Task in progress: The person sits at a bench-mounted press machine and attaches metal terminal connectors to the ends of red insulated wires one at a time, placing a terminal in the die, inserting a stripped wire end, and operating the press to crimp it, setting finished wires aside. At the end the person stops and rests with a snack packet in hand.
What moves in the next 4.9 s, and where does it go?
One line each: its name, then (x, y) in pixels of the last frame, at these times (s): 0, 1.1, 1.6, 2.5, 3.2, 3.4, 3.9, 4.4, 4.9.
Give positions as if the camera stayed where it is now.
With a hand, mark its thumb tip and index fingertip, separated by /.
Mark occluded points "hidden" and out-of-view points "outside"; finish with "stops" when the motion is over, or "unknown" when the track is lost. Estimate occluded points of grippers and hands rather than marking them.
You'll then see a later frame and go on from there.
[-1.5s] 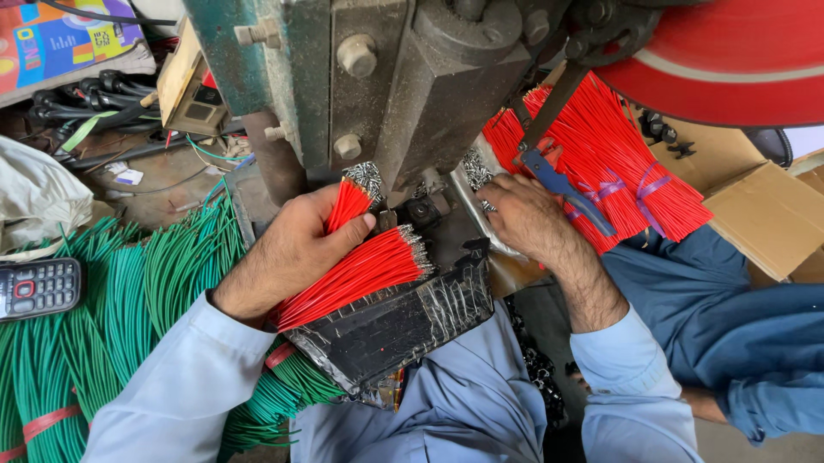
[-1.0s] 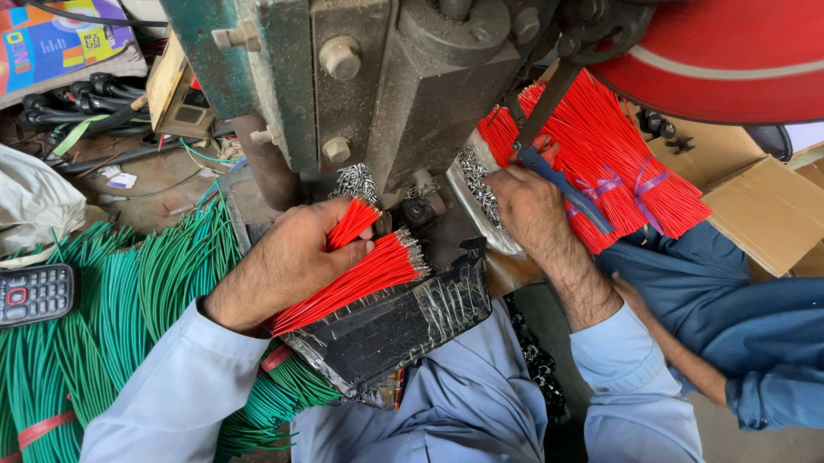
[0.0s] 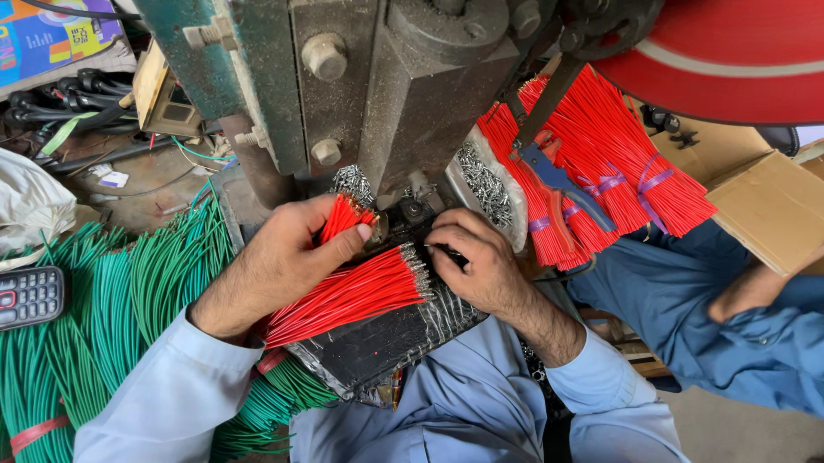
left hand: (370, 234)/(361, 236) (358, 219)/(355, 223) (363, 221)/(358, 223) (370, 242)/(364, 228) (367, 235)/(366, 228) stops
right hand: (436, 251)/(433, 239) (403, 206)/(396, 201) (394, 210)/(395, 213) (439, 229)/(430, 221) (451, 225)/(449, 222) (433, 225)/(432, 219) (408, 230)/(408, 221) stops

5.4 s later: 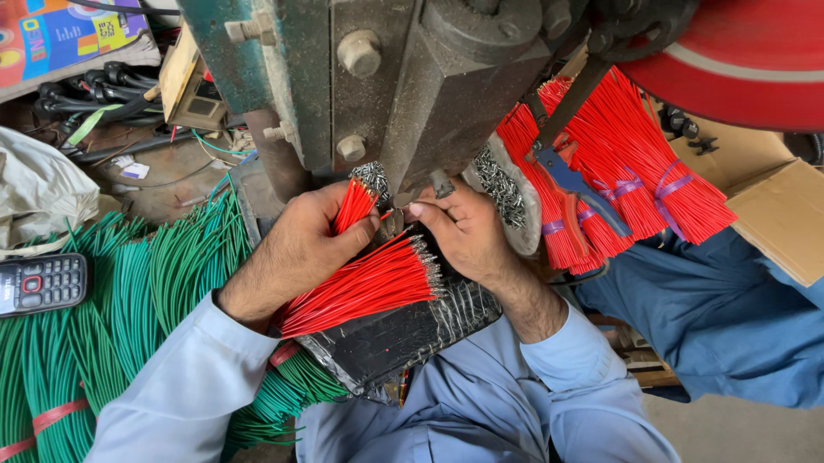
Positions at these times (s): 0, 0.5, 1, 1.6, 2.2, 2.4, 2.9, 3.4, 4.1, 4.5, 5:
right hand: (419, 209)/(417, 206) (409, 211)/(411, 212) (415, 223)/(408, 215) (449, 248)/(456, 240) (418, 211)/(414, 207) (412, 209)/(413, 210) (408, 210)/(406, 210) (406, 210)/(407, 210) (456, 248)/(455, 239) (455, 232)/(452, 217) (456, 229)/(455, 219)

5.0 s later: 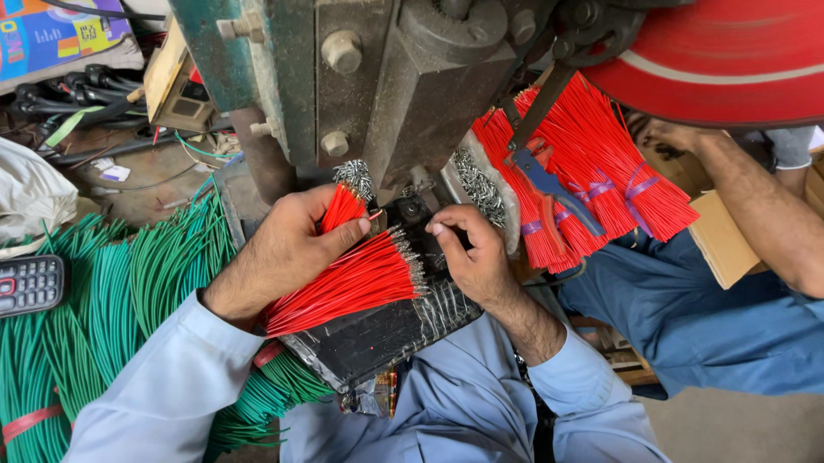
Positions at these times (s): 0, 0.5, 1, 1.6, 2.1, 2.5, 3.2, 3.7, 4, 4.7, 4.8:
small metal terminal: (429, 229) (427, 229) (383, 207) hidden hidden hidden hidden hidden hidden hidden hidden
small metal terminal: hidden hidden hidden hidden hidden (410, 209) (380, 209) (394, 226) hidden hidden hidden
left hand: (367, 226)/(361, 224) (365, 221)/(364, 215) (358, 217)/(358, 207) (361, 216)/(358, 210) (365, 220)/(362, 221) (364, 221)/(358, 215) (363, 215)/(358, 212) (366, 229)/(362, 221) stops
right hand: (438, 228)/(436, 218) (434, 230)/(437, 225) (401, 208)/(396, 200) (393, 210)/(390, 208) (436, 257)/(431, 250) (421, 209)/(414, 203) (393, 210)/(394, 209) (413, 233)/(406, 224) (443, 264)/(436, 252) (440, 242)/(438, 231) (439, 239)/(433, 224)

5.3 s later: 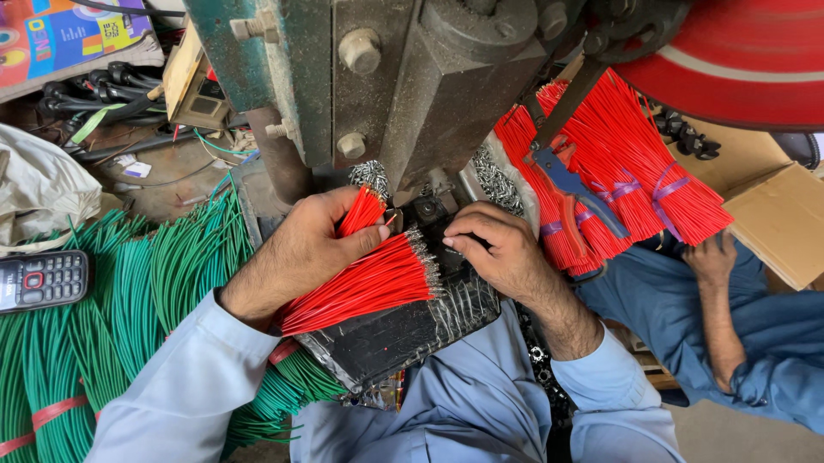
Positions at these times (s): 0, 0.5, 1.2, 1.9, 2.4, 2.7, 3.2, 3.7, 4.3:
small metal terminal: hidden hidden hidden (401, 208) (395, 209) (396, 209) (403, 220) (412, 232) hidden
left hand: (386, 231)/(380, 226) (388, 233)/(387, 222) (383, 237)/(387, 224) (372, 219)/(370, 214) (374, 216)/(372, 208) (376, 215)/(373, 207) (377, 215)/(372, 209) (385, 231)/(375, 229) (384, 229)/(383, 223)
right hand: (451, 240)/(451, 232) (447, 239)/(447, 230) (447, 232)/(446, 224) (418, 208)/(415, 202) (409, 211)/(406, 208) (407, 211)/(406, 209) (408, 210)/(406, 208) (428, 234)/(421, 224) (458, 249)/(457, 240)

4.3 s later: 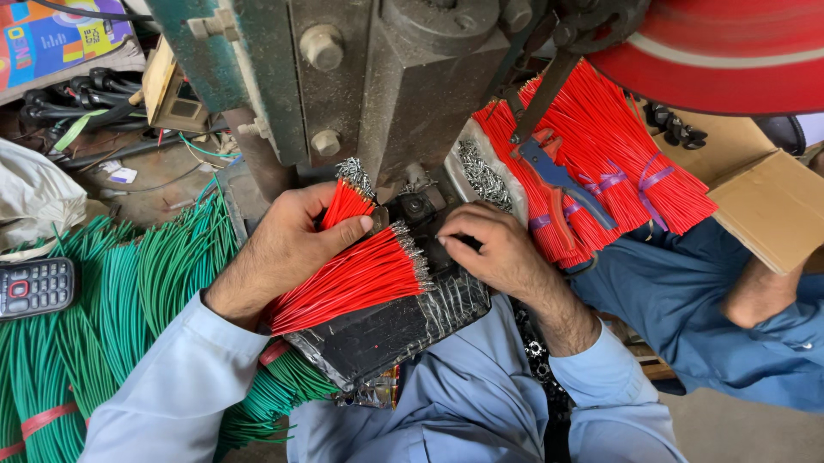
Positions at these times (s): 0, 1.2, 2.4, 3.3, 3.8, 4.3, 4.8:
right hand: (446, 243)/(445, 234) (407, 210)/(397, 203) stops

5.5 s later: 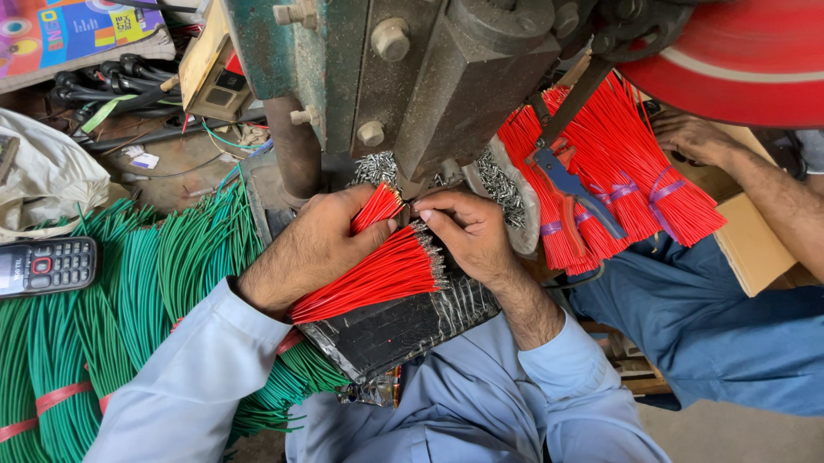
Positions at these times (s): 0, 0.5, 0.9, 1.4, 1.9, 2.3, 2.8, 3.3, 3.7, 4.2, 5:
bundle of red wires: (376, 208) (368, 199) (363, 191) (366, 195) (366, 195) (375, 210) (375, 203) stops
small metal terminal: hidden hidden hidden hidden hidden hidden (462, 242) (449, 214) (439, 207) (430, 196) (407, 203)
right hand: (428, 214)/(419, 206) (434, 203)/(429, 192) (425, 202)/(422, 195) (416, 203)/(417, 204) (414, 204)/(412, 200) (469, 221)/(464, 212) (470, 248)/(473, 239) (455, 210)/(445, 208) (451, 205)/(436, 199) (444, 201)/(438, 197) (420, 205)/(418, 200)

